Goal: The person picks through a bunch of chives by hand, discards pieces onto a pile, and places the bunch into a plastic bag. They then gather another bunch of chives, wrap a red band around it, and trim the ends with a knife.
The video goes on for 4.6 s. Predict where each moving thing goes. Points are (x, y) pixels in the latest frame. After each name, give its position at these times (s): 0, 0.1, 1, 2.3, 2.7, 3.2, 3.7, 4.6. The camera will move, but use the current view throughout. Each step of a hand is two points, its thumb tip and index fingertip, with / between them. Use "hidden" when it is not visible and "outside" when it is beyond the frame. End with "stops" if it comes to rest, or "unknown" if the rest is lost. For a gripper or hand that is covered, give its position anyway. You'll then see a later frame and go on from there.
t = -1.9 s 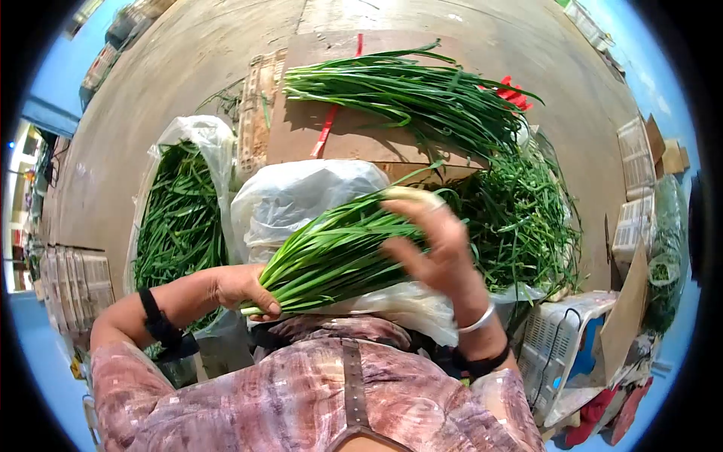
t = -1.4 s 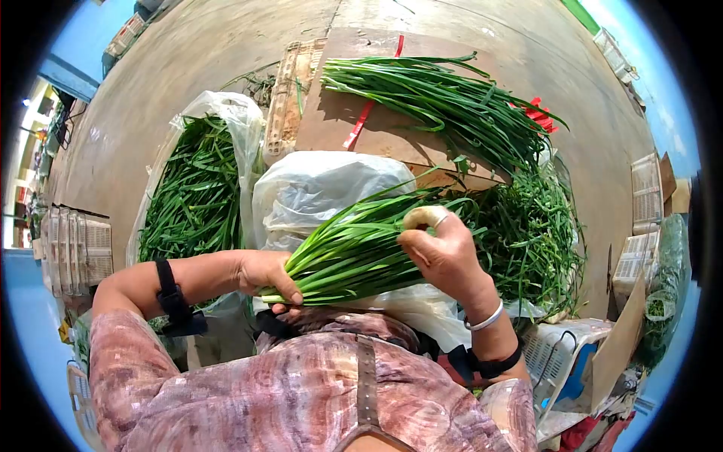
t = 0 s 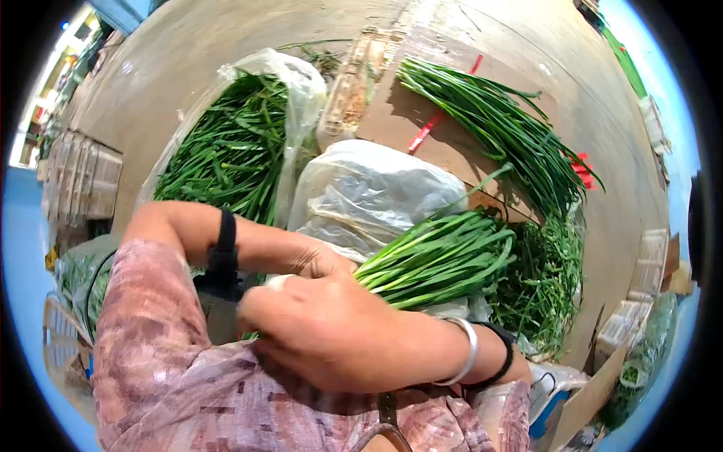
bunch of green chives: (427, 262) (431, 264) (444, 260) (435, 212) (489, 204) (576, 119) (517, 184) (608, 124)
left hand: (380, 284)/(389, 294) (383, 295)/(396, 299) (356, 308)/(368, 307) (428, 172)/(441, 176) (460, 141)/(480, 147) (447, 130)/(481, 127) (511, 136)/(513, 130) (457, 114)/(448, 116)
right hand: (264, 341)/(263, 323) (238, 342)/(238, 325) (364, 321)/(363, 233) (426, 229)/(458, 154) (493, 224)/(504, 145) (516, 157)/(500, 125) (514, 208)/(534, 133) (601, 125)/(598, 87)

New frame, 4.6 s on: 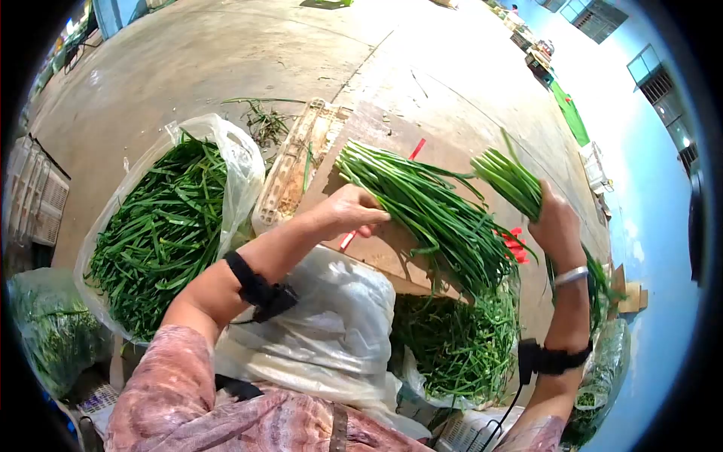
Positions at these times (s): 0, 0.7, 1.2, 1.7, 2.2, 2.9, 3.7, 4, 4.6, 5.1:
bunch of green chives: (544, 215) (427, 190) (410, 179) (413, 185) hidden hidden hidden hidden hidden hidden
bunch of green chives: hidden hidden hidden hidden hidden (197, 266) (156, 247) (106, 207) (158, 214) (177, 206)
left hand: (391, 218)/(382, 215) (386, 186)/(386, 199) (384, 194)/(387, 204) (334, 200)/(331, 205) (165, 229)/(168, 215) (236, 237)/(232, 213) (176, 225)/(177, 199) (119, 178)/(122, 157) (196, 186)/(197, 178) (226, 201)/(218, 162)
right hand: (537, 217)/(540, 179) (408, 173)/(404, 158) (407, 171)/(401, 136) (413, 152)/(418, 133) (234, 226)/(210, 221) (268, 229)/(263, 228) (267, 225)/(268, 221) (253, 210)/(259, 203) (249, 185)/(245, 143) (257, 144)/(259, 139)

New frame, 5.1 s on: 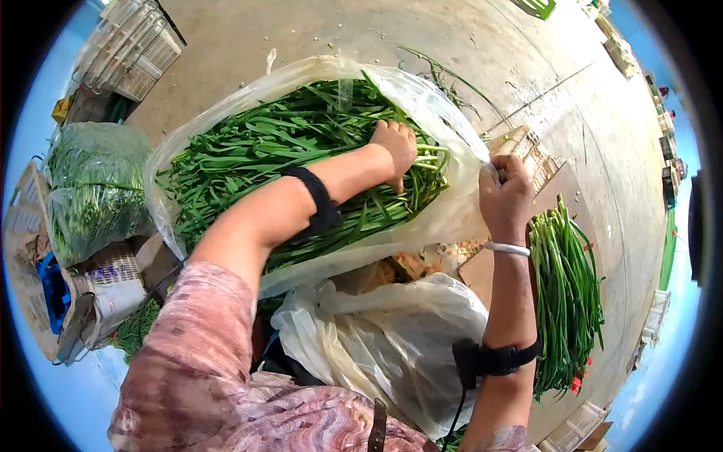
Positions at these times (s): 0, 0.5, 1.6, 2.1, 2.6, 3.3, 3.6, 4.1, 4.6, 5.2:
bunch of green chives: (328, 153) (311, 191) (263, 134) (299, 171) (315, 159) (325, 180) (327, 181) (328, 176) (334, 163) (340, 172)
left hand: (394, 182)/(405, 131) (405, 187)/(416, 163) (326, 103)/(339, 88) (389, 158)/(389, 151) (389, 155)/(391, 136) (421, 189)/(425, 170) (418, 191)/(418, 165) (415, 192)/(418, 178) (412, 186)/(420, 168) (408, 184)/(424, 163)
right hand: (487, 164)/(491, 160) (495, 188)/(497, 184) (493, 190)/(499, 184) (494, 190)/(499, 185) (497, 194)/(503, 189) (495, 182)/(500, 177) (494, 188)/(500, 182) (492, 188)/(500, 183) (492, 189)/(500, 185) (499, 187)/(501, 182)

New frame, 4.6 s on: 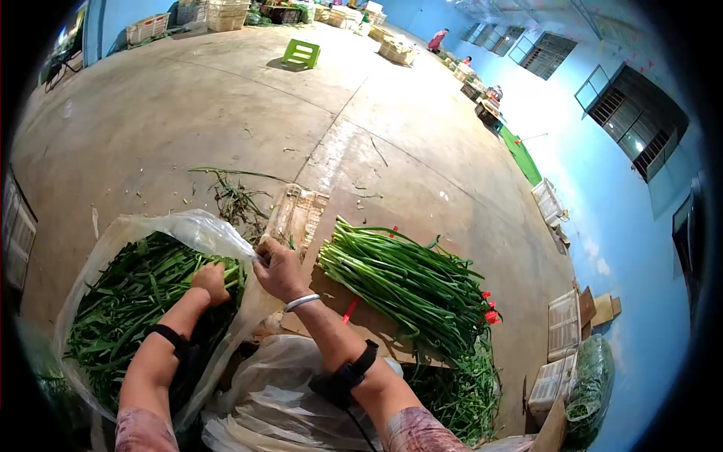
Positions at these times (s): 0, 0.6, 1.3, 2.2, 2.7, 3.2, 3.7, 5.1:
bunch of green chives: (164, 299) (170, 304) (167, 315) (192, 335) (188, 354) (147, 396) (304, 412) (426, 429)
left hand: (222, 288)/(221, 271) (215, 288)/(218, 266) (187, 278)/(185, 259) (207, 281)/(207, 260) (192, 320)/(197, 302) (208, 342)/(215, 324) (197, 348)/(212, 331) outside
right hand: (257, 258)/(261, 250) (263, 252)/(264, 247) (173, 293)/(189, 266) (227, 291)/(222, 283) (225, 295)/(228, 287) outside/(129, 441) (476, 384)/(472, 359) (481, 369)/(477, 362)

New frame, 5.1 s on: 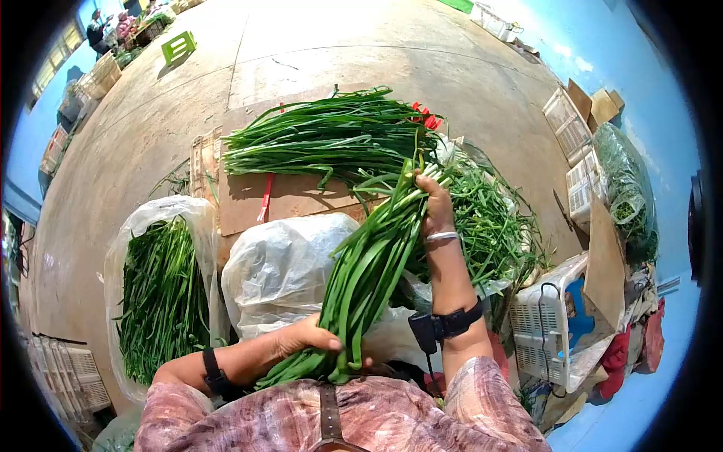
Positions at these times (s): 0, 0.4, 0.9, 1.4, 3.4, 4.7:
bunch of green chives: (371, 266) (371, 248) (359, 262) (350, 265) (335, 272) (334, 269)
left hand: (338, 342)/(368, 321) (314, 318)/(331, 309) (300, 329)/(318, 307) (311, 332)/(322, 298) (282, 327)/(306, 313) (275, 328)/(303, 317)
right hand: (419, 174)/(412, 168) (493, 192)/(451, 168) (474, 199)/(464, 192) (421, 213)/(425, 199) (471, 240)/(479, 235) (416, 221)/(410, 228)

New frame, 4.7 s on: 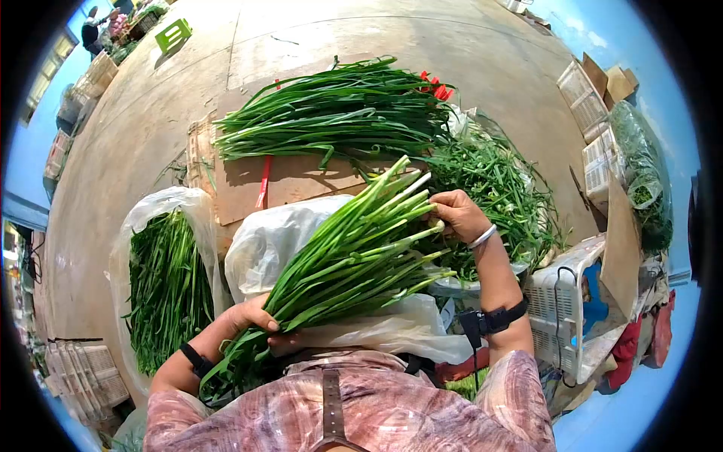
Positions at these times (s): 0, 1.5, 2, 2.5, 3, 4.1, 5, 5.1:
bunch of green chives: (337, 260) (342, 277) (339, 278) (331, 280) (322, 262) (306, 270) (308, 269) (295, 267)
left hand: (274, 326)/(306, 310) (282, 336)/(308, 310) (282, 346)/(307, 317) (269, 321)/(287, 275) (263, 293)/(286, 265) (265, 294)/(283, 265) (253, 284)/(256, 255) (242, 274)/(244, 245)
right hand: (427, 203)/(421, 210) (493, 194)/(500, 187) (521, 185)/(522, 184) (433, 228)/(428, 208) (433, 246)/(431, 247) (403, 230)/(402, 221) (399, 223)/(398, 202) (392, 240)/(388, 225)

